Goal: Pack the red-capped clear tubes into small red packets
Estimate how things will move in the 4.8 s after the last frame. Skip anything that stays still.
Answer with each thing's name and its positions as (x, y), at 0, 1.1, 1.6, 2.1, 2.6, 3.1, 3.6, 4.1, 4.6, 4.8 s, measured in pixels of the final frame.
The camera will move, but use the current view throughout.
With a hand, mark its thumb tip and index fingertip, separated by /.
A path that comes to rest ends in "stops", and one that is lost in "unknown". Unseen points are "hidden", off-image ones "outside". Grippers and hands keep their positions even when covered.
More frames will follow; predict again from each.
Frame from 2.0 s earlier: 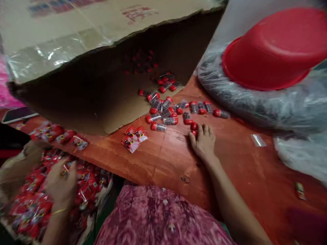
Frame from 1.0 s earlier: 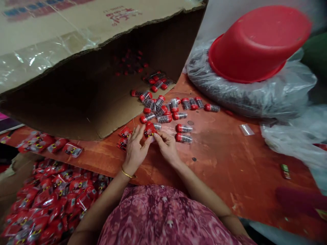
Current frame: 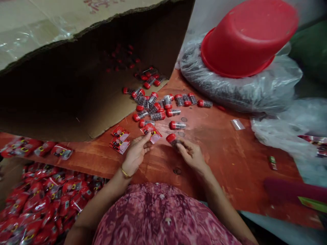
red-capped clear tube: (174, 141) (155, 138) (151, 135) (150, 134) (148, 134) hidden hidden hidden hidden hidden
red-capped clear tube: (178, 125) (178, 125) (178, 125) (178, 125) (178, 125) (178, 125) (164, 135) (162, 136) (160, 138) (159, 138)
small red packet: (151, 132) (147, 128) (145, 128) (146, 129) (145, 130) (129, 142) hidden hidden hidden hidden
left hand: (153, 133)/(150, 136) (155, 132)/(155, 135) (157, 133)/(159, 135) (156, 136)/(159, 141) (152, 135)/(156, 138) (136, 143)/(140, 142) (67, 168)/(69, 165) (122, 133)/(123, 133) (124, 130)/(125, 130) (127, 133)/(126, 130)
right hand: (177, 144)/(172, 141) (160, 140)/(162, 141) (155, 142)/(159, 141) (157, 140)/(159, 141) (153, 142)/(155, 140) (152, 140)/(155, 139) (161, 139)/(165, 130) (161, 143)/(162, 137) (158, 145)/(156, 140) (155, 147)/(154, 143)

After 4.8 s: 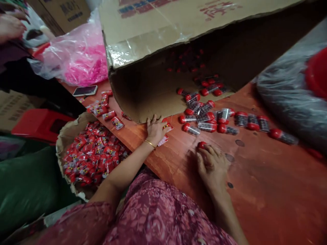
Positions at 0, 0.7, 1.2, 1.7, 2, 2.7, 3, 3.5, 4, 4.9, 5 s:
red-capped clear tube: (205, 147) (216, 147) (216, 147) (210, 147) (213, 158) (206, 150) (207, 148) (202, 142) stops
small red packet: (162, 140) (197, 130) (204, 138) (198, 132) (201, 133) (207, 136) (208, 133) (202, 128) (202, 131) stops
left hand: (170, 128)/(169, 125) (196, 135)/(198, 130) (211, 144)/(203, 148) (201, 132)/(193, 135) (205, 135)/(196, 137) (212, 142)/(205, 141) (212, 142)/(207, 145) (213, 137)/(208, 142) (209, 139)/(207, 147) (212, 140)/(211, 143) (213, 143)/(209, 145)
right hand: (198, 154)/(196, 150) (199, 137)/(192, 137) (206, 146)/(199, 147) (210, 151)/(213, 144) (221, 160)/(211, 160) (215, 153)/(204, 152) (216, 151)/(205, 151) (209, 146)/(202, 146) (212, 145)/(203, 148) (207, 147)/(201, 144) (207, 149)/(202, 144)

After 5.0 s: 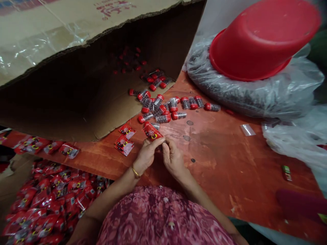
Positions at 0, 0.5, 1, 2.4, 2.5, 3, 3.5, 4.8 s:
red-capped clear tube: (213, 107) (213, 107) (213, 107) (207, 113) (196, 122) (173, 143) (172, 142) (170, 146)
small red packet: (152, 132) (151, 133) (153, 131) (91, 158) (92, 154) stops
small red packet: (124, 145) (124, 145) (124, 145) (124, 145) (124, 145) (124, 145) (135, 142) (150, 144)
left hand: (164, 139)/(163, 141) (163, 135)/(167, 136) (165, 138)/(165, 139) (90, 163)/(86, 155) (93, 159)/(83, 150) (125, 147)/(119, 141) (133, 141)/(134, 137) (151, 145)/(155, 145)
right hand: (163, 145)/(159, 141) (164, 147)/(160, 146) (162, 147)/(159, 144) (198, 115)/(204, 108) (190, 126)/(194, 119) (170, 146)/(171, 138) (168, 146)/(170, 137) (157, 146)/(157, 147)

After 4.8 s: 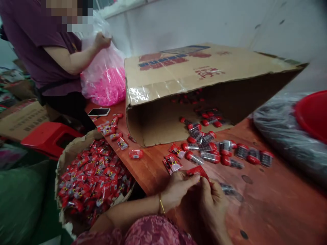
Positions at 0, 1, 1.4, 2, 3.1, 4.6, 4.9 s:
red-capped clear tube: (225, 189) (233, 196) (233, 207) (230, 200) (218, 179) hidden hidden
red-capped clear tube: (232, 163) (232, 163) (232, 163) (232, 163) (232, 163) (233, 189) (233, 189)
small red packet: (198, 174) (203, 170) (206, 177) (209, 175) (200, 164) (134, 148) (137, 149)
left hand: (203, 176)/(203, 179) (208, 167)/(201, 170) (215, 173)/(205, 176) (221, 182)/(212, 180) (217, 177)/(216, 182) (154, 146)/(142, 133) (158, 153)/(152, 148)
right hand: (201, 180)/(198, 181) (226, 201)/(230, 194) (223, 213)/(230, 203) (219, 205)/(226, 197) (208, 183)/(213, 175) (224, 190)/(236, 184) (225, 190)/(236, 183)

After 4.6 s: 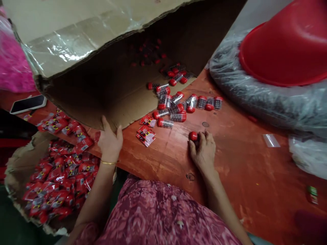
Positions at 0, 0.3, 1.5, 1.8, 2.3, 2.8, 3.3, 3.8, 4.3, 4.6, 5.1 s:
red-capped clear tube: (196, 137) (196, 137) (200, 138) (200, 138) (200, 138) (197, 144) (186, 154) (186, 154) (184, 153) (181, 150) (176, 144)
small red packet: (146, 135) (146, 135) (159, 133) (168, 132) (171, 138) (172, 135) (174, 138) (172, 139) (171, 141) (170, 135) (170, 132)
left hand: (118, 127)/(99, 118) (125, 133)/(119, 129) (158, 133)/(160, 128) (166, 139)/(166, 141) (179, 137)/(173, 141) (175, 133)/(170, 137) (174, 135)/(171, 142) (173, 136)/(168, 145) (174, 137)/(169, 145) (177, 138)/(174, 142) (179, 138)/(181, 143)
right hand: (190, 140)/(198, 132) (190, 140)/(198, 131) (163, 136)/(158, 135) (175, 135)/(171, 141) (181, 138)/(174, 146) (203, 149)/(196, 144) (193, 155)/(186, 154) (191, 156)/(185, 153) (190, 155)/(185, 153) (187, 153)/(180, 150) (180, 147)/(175, 150)

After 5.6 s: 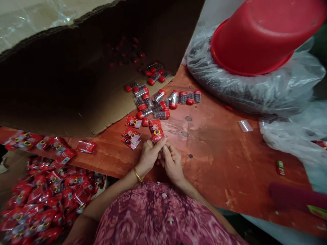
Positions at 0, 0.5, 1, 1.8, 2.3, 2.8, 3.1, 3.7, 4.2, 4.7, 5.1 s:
red-capped clear tube: (160, 141) (161, 141) (161, 145) (159, 148) (163, 150) (166, 148) (166, 148) (165, 152) (162, 151) (164, 146) (162, 144)
small red packet: (156, 130) (155, 130) (152, 135) (145, 137) (145, 135) (151, 138) (151, 137) (152, 140) (154, 137) (157, 133) (158, 134)
left hand: (165, 138)/(169, 141) (161, 139)/(166, 144) (152, 127)/(151, 130) (157, 129)/(155, 130) (152, 127)/(152, 127) (155, 138)/(154, 139) (157, 136)/(154, 140) (159, 140)/(155, 143) (162, 140)/(157, 141) (161, 141)/(161, 145) (161, 144)/(162, 147)
right hand: (163, 145)/(158, 146) (164, 144)/(159, 145) (165, 150)/(162, 147) (163, 152)/(159, 151) (167, 153)/(164, 153) (171, 150)/(167, 151) (170, 150)/(167, 152) (168, 153)/(166, 155) (166, 152)/(162, 153) (170, 149)/(164, 147) (168, 148)/(163, 147)

